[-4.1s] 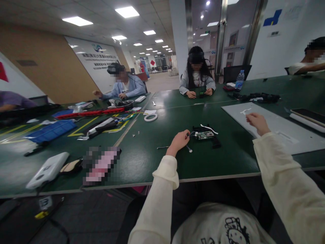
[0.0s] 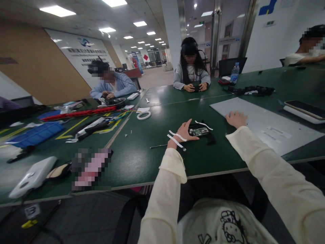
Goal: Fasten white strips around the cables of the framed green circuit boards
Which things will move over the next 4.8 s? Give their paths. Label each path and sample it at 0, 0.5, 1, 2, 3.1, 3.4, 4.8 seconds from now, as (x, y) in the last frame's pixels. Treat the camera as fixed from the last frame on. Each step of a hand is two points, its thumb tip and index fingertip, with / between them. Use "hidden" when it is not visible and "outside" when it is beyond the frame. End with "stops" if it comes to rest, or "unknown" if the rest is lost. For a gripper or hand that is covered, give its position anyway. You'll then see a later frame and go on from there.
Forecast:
green circuit board in black frame with cables: (199, 132) (197, 125) (190, 117) (197, 130) (194, 130) stops
large gray metal panel: (264, 124) (256, 124) (230, 129) (210, 135) (202, 137) stops
white strip: (175, 141) (172, 140) (159, 135) (171, 141) stops
white strip: (178, 136) (175, 133) (162, 128) (174, 135) stops
white strip: (204, 124) (203, 117) (197, 109) (202, 124) (200, 123) (200, 123) hidden
left hand: (198, 139)/(191, 119) (197, 133)/(189, 113) (188, 127)/(181, 105) (195, 139)/(190, 120) (193, 138)/(188, 120) (193, 138)/(189, 121) (194, 137)/(191, 122)
right hand: (227, 115)/(231, 114) (219, 118)/(224, 115) (196, 137)/(195, 128) (192, 164)/(181, 162) (210, 122)/(210, 114) (208, 125)/(207, 118) (200, 131)/(200, 117)

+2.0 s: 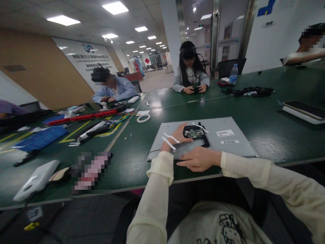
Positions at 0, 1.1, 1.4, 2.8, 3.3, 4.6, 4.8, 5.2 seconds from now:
large gray metal panel: (203, 139) (197, 141) stops
white strip: (200, 126) (197, 125) (198, 126) hidden hidden (193, 125) stops
right hand: (188, 167)/(178, 165) (208, 124)/(207, 116) (206, 127)/(205, 120) (198, 134)/(197, 119) (201, 128)/(199, 121) (199, 128)/(197, 126) (197, 127)/(196, 126) (199, 125)/(198, 125)

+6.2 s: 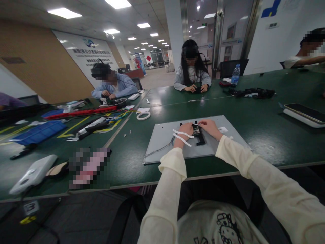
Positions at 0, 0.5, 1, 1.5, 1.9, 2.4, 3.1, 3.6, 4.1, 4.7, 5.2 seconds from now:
white strip: (182, 140) (184, 139) (183, 141) (182, 143) (182, 143) (176, 141) (181, 155) (182, 155) (181, 155) (179, 155) (177, 156)
white strip: (184, 134) (185, 133) (184, 135) (183, 136) (183, 136) (194, 124) (202, 137) stops
left hand: (192, 127)/(195, 123) (191, 127)/(194, 124) (190, 126)/(190, 121) (188, 125)/(188, 117) (187, 125)/(188, 119) (184, 117)/(188, 121) (196, 137)/(197, 132) (197, 139)/(196, 137) (195, 139)/(193, 137) (190, 140)/(191, 140) (184, 135)/(185, 136)
right hand: (201, 125)/(198, 125) (202, 126)/(201, 124) (204, 126)/(206, 124) (201, 125)/(198, 125) (191, 136)/(196, 142) (202, 125)/(206, 130) (206, 134)/(210, 137) (205, 136)/(210, 138) (208, 135)/(214, 136) (204, 133)/(207, 136) (186, 161)/(189, 169)

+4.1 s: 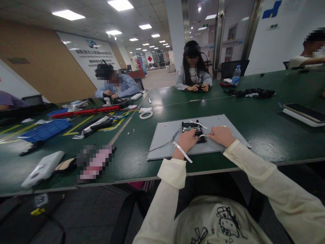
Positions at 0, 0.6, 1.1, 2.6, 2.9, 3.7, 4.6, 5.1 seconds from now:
white strip: (182, 152) (181, 152) (179, 152) (175, 135) (175, 135) (173, 140) (174, 141) (172, 140)
left hand: (196, 137)/(194, 135) (191, 137)/(192, 137) (186, 132)/(187, 133) (175, 144)/(170, 134) (169, 143)/(170, 140) (168, 144)/(173, 136) (171, 141)/(171, 140) (173, 142)/(171, 136)
right hand: (209, 133)/(214, 134) (205, 131)/(208, 134) (188, 156)/(191, 164) (178, 143)/(180, 143) (178, 142)/(179, 143) (176, 145)/(176, 147) (178, 147)/(177, 149) (181, 151)/(178, 155)

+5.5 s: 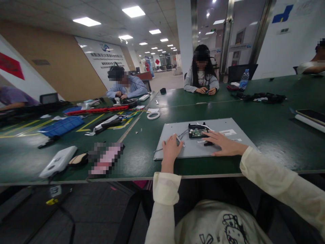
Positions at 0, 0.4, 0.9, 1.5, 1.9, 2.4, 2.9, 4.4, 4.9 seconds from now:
green circuit board in black frame with cables: (199, 132) (200, 131) (219, 120) (249, 116) (255, 116) (255, 116) (257, 116) (253, 113) (254, 109)
large gray metal panel: (205, 139) (206, 138) (228, 127) (261, 126) (266, 124) stops
white strip: (179, 140) (180, 140) (200, 120) (232, 111) (239, 109) stops
white strip: (211, 138) (211, 138) (211, 138) (211, 138) (211, 138) (211, 138) (249, 120) (245, 116) hidden
white strip: (205, 126) (206, 125) (224, 116) hidden hidden hidden hidden hidden hidden
left hand: (181, 142)/(177, 135) (176, 139)/(173, 133) (175, 138)/(177, 135) (177, 139)/(179, 139) (178, 142)/(180, 143) (178, 142)/(180, 144) (179, 142)/(180, 145) stops
right hand: (212, 156)/(203, 140) (213, 157)/(203, 142) (215, 136)/(217, 125) (232, 123)/(241, 118) (237, 122)/(247, 118) (264, 113)/(265, 112) (271, 114)/(272, 115) (254, 115)/(260, 111) unknown

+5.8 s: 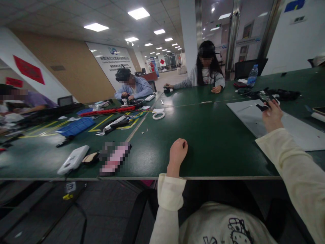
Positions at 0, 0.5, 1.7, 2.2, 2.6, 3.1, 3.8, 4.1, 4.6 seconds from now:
green circuit board in black frame with cables: (267, 100) (219, 109) (204, 130) (204, 129) (207, 126) (207, 130) (208, 131) (209, 131) (211, 132)
white strip: hidden (223, 119) (214, 136) (214, 135) (213, 134) (212, 137) (212, 136) (212, 125) (214, 128)
white strip: hidden (222, 105) (207, 120) (208, 118) (208, 118) (208, 122) stops
left hand: (185, 144)/(188, 146) (185, 143)/(188, 145) (183, 140)/(186, 141) (187, 139)/(190, 140) (206, 128)/(206, 123) (206, 134)/(207, 128) (206, 135)/(207, 129) (204, 131)/(206, 127) (211, 129)/(210, 133)
right hand: (268, 104)/(273, 101) (226, 113)/(228, 109) (215, 123)/(211, 124) (213, 126)/(211, 123) (213, 123)/(211, 122) (212, 130)/(212, 127) (214, 127)/(220, 131) (217, 120)/(223, 125) (216, 123)/(220, 129)

